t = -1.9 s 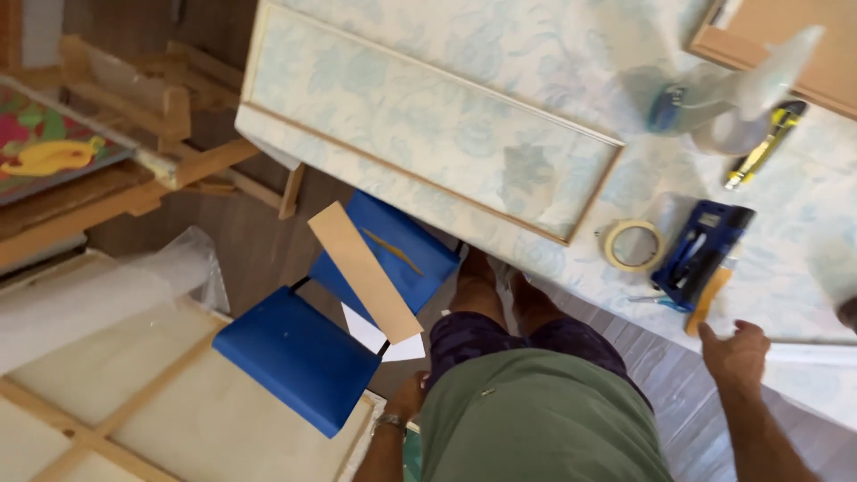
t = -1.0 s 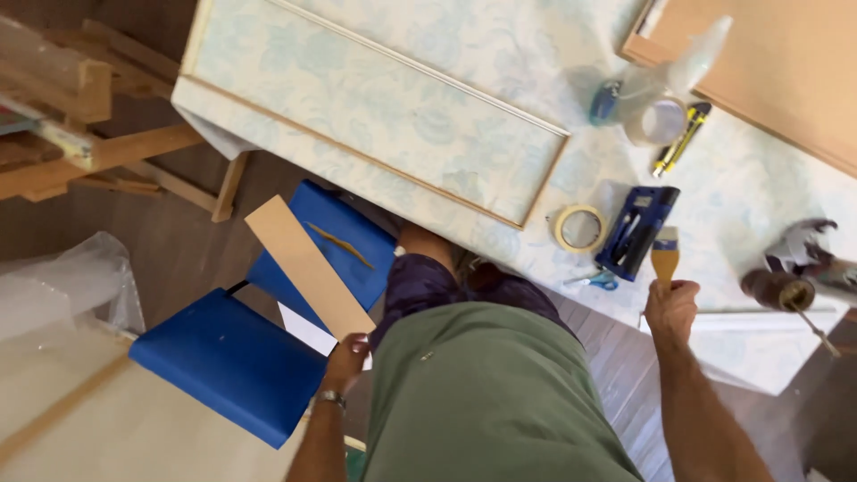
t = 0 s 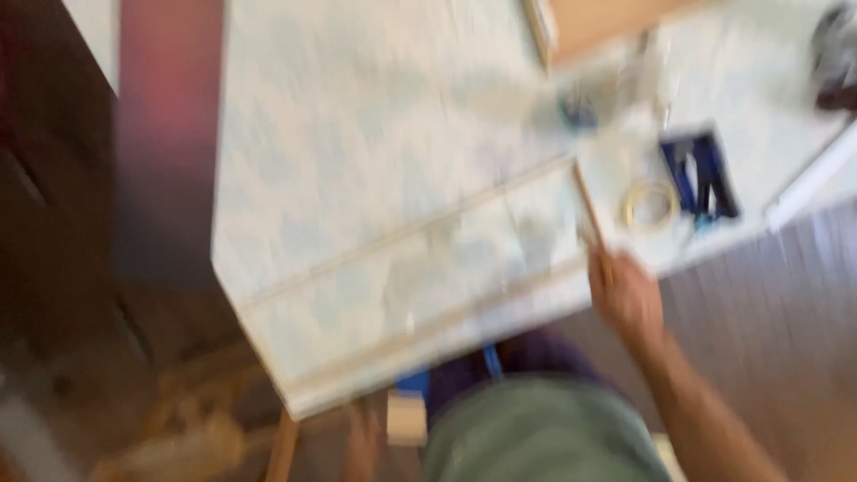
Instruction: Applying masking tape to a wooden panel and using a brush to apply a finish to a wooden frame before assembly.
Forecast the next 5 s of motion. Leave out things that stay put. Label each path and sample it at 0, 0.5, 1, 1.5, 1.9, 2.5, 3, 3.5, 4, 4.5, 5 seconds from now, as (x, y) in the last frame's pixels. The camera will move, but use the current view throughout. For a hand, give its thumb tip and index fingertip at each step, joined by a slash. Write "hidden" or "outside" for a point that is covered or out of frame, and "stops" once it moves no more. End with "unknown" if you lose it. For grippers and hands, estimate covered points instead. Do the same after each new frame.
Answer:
flat paintbrush with yellow handle: (595, 249) (577, 252) (560, 262) (570, 252) (511, 245) (602, 208) (505, 308) (571, 299) (539, 297) (507, 294) (569, 229)
left hand: (372, 415)/(354, 402) (474, 376)/(465, 367) (418, 400)/(416, 394) (478, 469)/(486, 466) outside/(401, 475) (364, 457)/(369, 453) (356, 448)/(360, 444) (357, 448)/(361, 442) (355, 451)/(359, 444) (353, 458)/(358, 451) (367, 466)/(371, 457)
right hand: (590, 258)/(597, 255) (583, 259)/(575, 251) (568, 263)/(563, 258) (576, 251)/(573, 244) (524, 245)/(517, 237) (599, 204)/(595, 191) (514, 337)/(506, 312) (578, 318)/(577, 300) (438, 383)/(432, 385) (512, 310)/(513, 291) (569, 226)/(561, 217)

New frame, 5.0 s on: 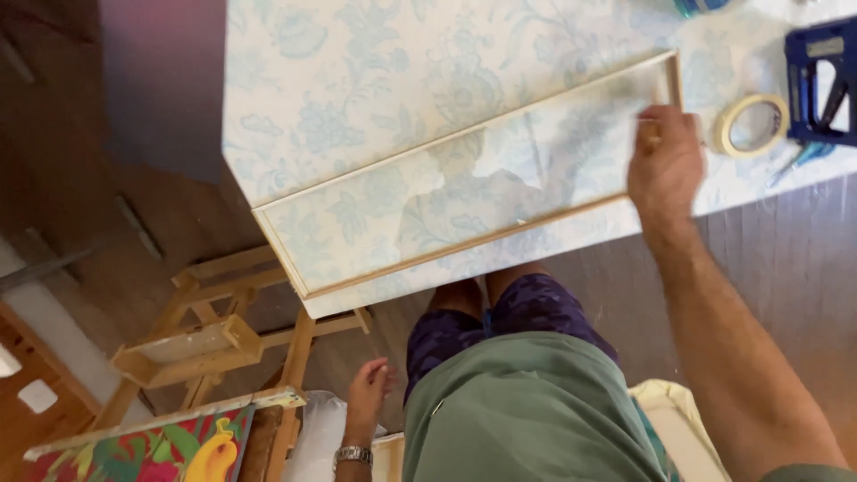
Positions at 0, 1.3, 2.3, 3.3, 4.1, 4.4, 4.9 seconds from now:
flat paintbrush with yellow handle: (651, 131) (362, 222) (281, 300) (345, 329) (362, 382) (441, 380) (492, 372)
left hand: (384, 369)/(388, 362) (337, 368)/(341, 361) (333, 371)/(338, 364) (320, 355)/(324, 347) (348, 319)/(352, 316) (446, 265)/(454, 252) (454, 253)/(455, 252)
right hand: (652, 127)/(643, 116) (387, 219)/(376, 214) (294, 313)/(284, 310) (345, 343)/(340, 336) (368, 403)/(357, 392) (444, 397)/(436, 390) (501, 389)/(492, 386)

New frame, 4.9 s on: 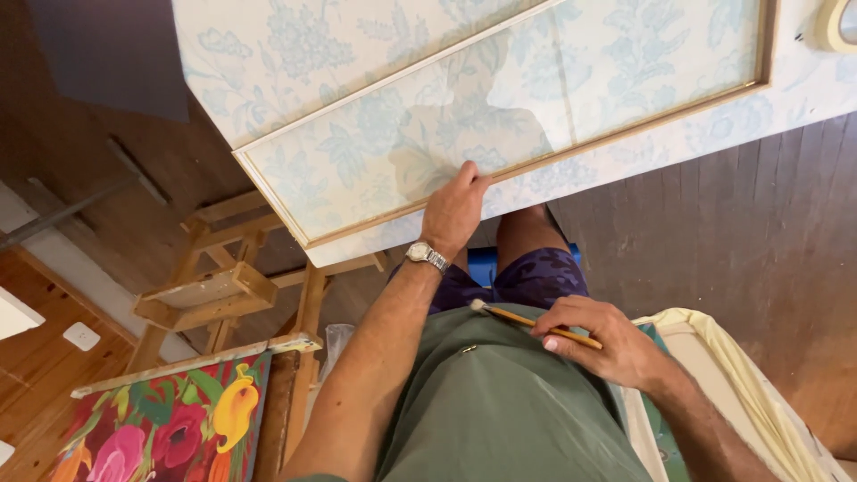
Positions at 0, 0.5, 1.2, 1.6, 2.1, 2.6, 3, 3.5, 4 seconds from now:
flat paintbrush with yellow handle: (533, 323) (604, 178) (509, 121) (474, 136) (465, 144) (512, 124) (508, 130) (471, 140) (485, 134)
left hand: (483, 185)/(485, 184) (430, 219)/(435, 230) (404, 281)/(405, 308) (419, 276)/(423, 301) (426, 273)/(432, 299) (429, 269)/(436, 293) (436, 272)/(443, 292) stops
right hand: (543, 342)/(533, 338) (604, 210)/(596, 186) (511, 98)/(504, 112) (475, 108)/(468, 127) (479, 118)/(469, 127) (527, 93)/(514, 103) (500, 112)/(502, 129) (452, 122)/(463, 146) (461, 126)/(491, 134)

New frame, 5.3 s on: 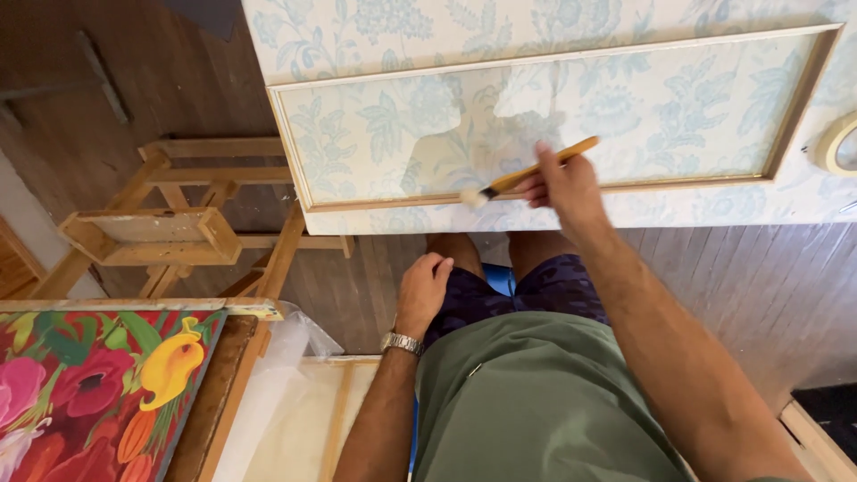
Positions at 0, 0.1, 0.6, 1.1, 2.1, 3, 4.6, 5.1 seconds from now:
flat paintbrush with yellow handle: (529, 171) (561, 161) (652, 188) (654, 210) (401, 194) (259, 254) (434, 155) (519, 134)
left hand: (449, 257)/(449, 271) (452, 254)/(451, 266) (495, 203)/(499, 204) (496, 189)/(493, 201) (439, 354)/(432, 352) (348, 295)/(349, 293) (298, 249)/(299, 245) unknown
right hand: (541, 146)/(537, 173) (567, 133)/(566, 162) (654, 160)/(660, 183) (655, 181)/(665, 207) (398, 211)/(412, 198) (265, 268)/(253, 259) (417, 177)/(416, 172) (494, 147)/(503, 139)

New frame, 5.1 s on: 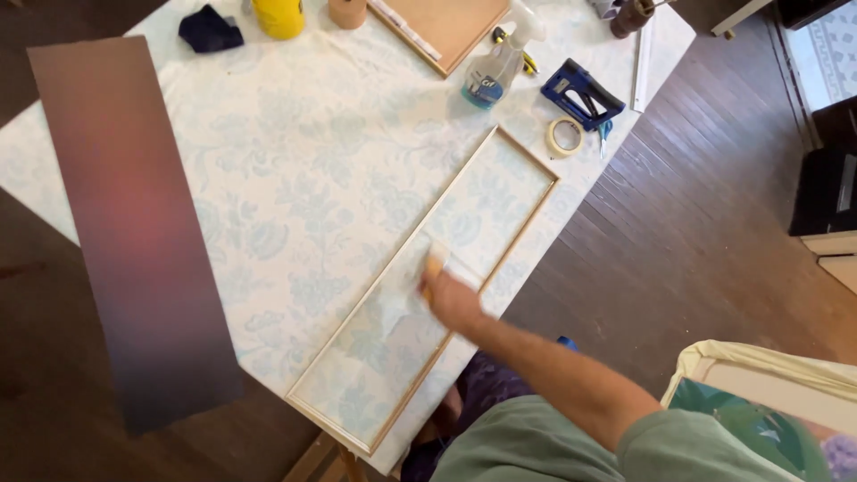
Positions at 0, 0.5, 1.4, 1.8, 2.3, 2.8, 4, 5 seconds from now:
flat paintbrush with yellow handle: (433, 273) (409, 277) (271, 475) (411, 320) (548, 188) (549, 141) (450, 428) (493, 334)
long wooden frame with glass: (426, 284) (426, 284) (426, 284) (426, 284) (436, 267) (430, 270) (482, 308) (482, 318)
right hand: (428, 291)/(429, 283) (405, 289)/(413, 291) outside (413, 327)/(396, 320) (530, 208)/(535, 200) (537, 155)/(536, 158) (493, 436)/(437, 432) (512, 323)/(487, 323)

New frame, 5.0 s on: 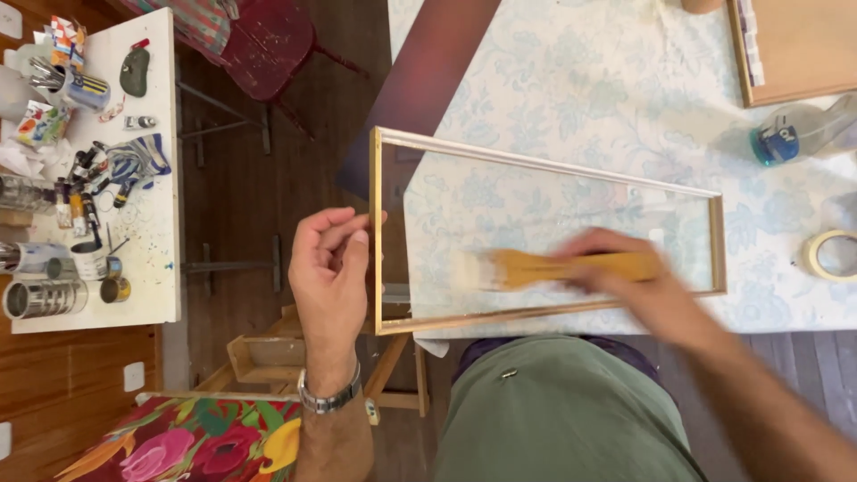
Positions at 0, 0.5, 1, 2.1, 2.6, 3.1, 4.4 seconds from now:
flat paintbrush with yellow handle: (556, 268) (481, 290) (702, 237) (714, 211) (750, 253) (753, 221) (809, 229)
long wooden frame with glass: (556, 238) (538, 236) (532, 233) (545, 240) (540, 237) (546, 242) (557, 244)
left hand: (357, 230)/(352, 215) (350, 235)/(344, 221) (348, 241)/(342, 228) (341, 257)/(336, 248) (339, 255)/(333, 246) (343, 261)/(336, 254) (353, 264)/(338, 264)
right hand: (575, 271)/(559, 260) (516, 288)/(493, 280) (717, 249)/(716, 244) (719, 215)/(707, 211) (748, 258)/(744, 260) (751, 222)/(744, 220) (789, 226)/(789, 223)

